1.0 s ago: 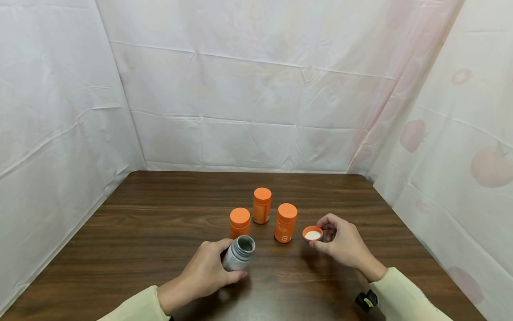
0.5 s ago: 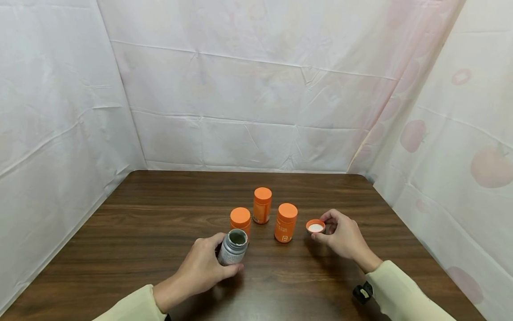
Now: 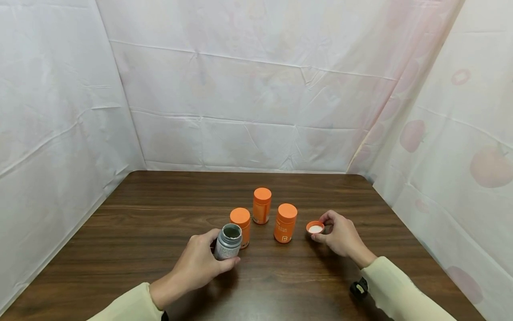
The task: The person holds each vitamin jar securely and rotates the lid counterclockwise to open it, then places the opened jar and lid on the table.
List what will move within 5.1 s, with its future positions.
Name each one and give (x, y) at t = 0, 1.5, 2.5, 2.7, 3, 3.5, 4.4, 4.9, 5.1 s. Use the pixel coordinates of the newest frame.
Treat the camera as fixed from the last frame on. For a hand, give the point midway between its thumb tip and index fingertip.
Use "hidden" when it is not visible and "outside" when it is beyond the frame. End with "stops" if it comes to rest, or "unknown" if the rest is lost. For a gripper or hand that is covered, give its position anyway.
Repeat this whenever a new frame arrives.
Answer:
gray vitamin jar: (228, 243) (214, 223) (196, 211) (193, 210) (191, 211) (192, 215) stops
left hand: (233, 253) (218, 229) (198, 215) (194, 214) (191, 215) (192, 218) (190, 201) (199, 198) (204, 200)
right hand: (316, 232) (317, 238) (304, 256) stops

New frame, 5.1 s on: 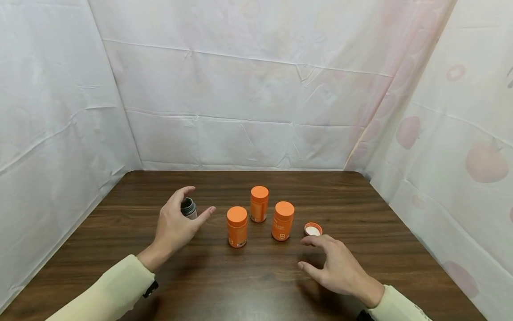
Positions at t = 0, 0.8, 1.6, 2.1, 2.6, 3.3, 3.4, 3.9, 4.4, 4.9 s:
orange vitamin jar: (237, 229) (237, 229) (237, 229) (237, 229) (237, 229) (237, 229) (237, 229) (237, 230) (239, 234) (241, 239)
orange screw lid: (236, 215) (236, 215) (236, 215) (236, 215) (237, 215) (237, 215) (237, 215) (238, 218) (241, 222) (245, 229)
left hand: (201, 200) (221, 214) (232, 227) (234, 228) (238, 228) (240, 233) (240, 232) (239, 234) (241, 239) (243, 245)
right hand: (299, 256) (294, 256) (287, 266) (285, 272) (285, 271) (284, 271) (284, 271) (283, 267) (281, 265) (280, 264)

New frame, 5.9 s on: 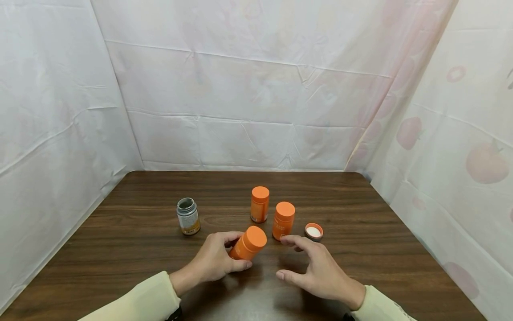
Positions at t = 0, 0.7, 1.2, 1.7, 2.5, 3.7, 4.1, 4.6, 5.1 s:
orange vitamin jar: (248, 247) (254, 251) (258, 253) (260, 255) stops
orange screw lid: (255, 237) (264, 243) (268, 247) (272, 249) (273, 252) stops
left hand: (250, 253) (257, 260) (260, 265) (262, 266) (263, 269) stops
right hand: (278, 259) (274, 257) (271, 255) (269, 253) (268, 256) stops

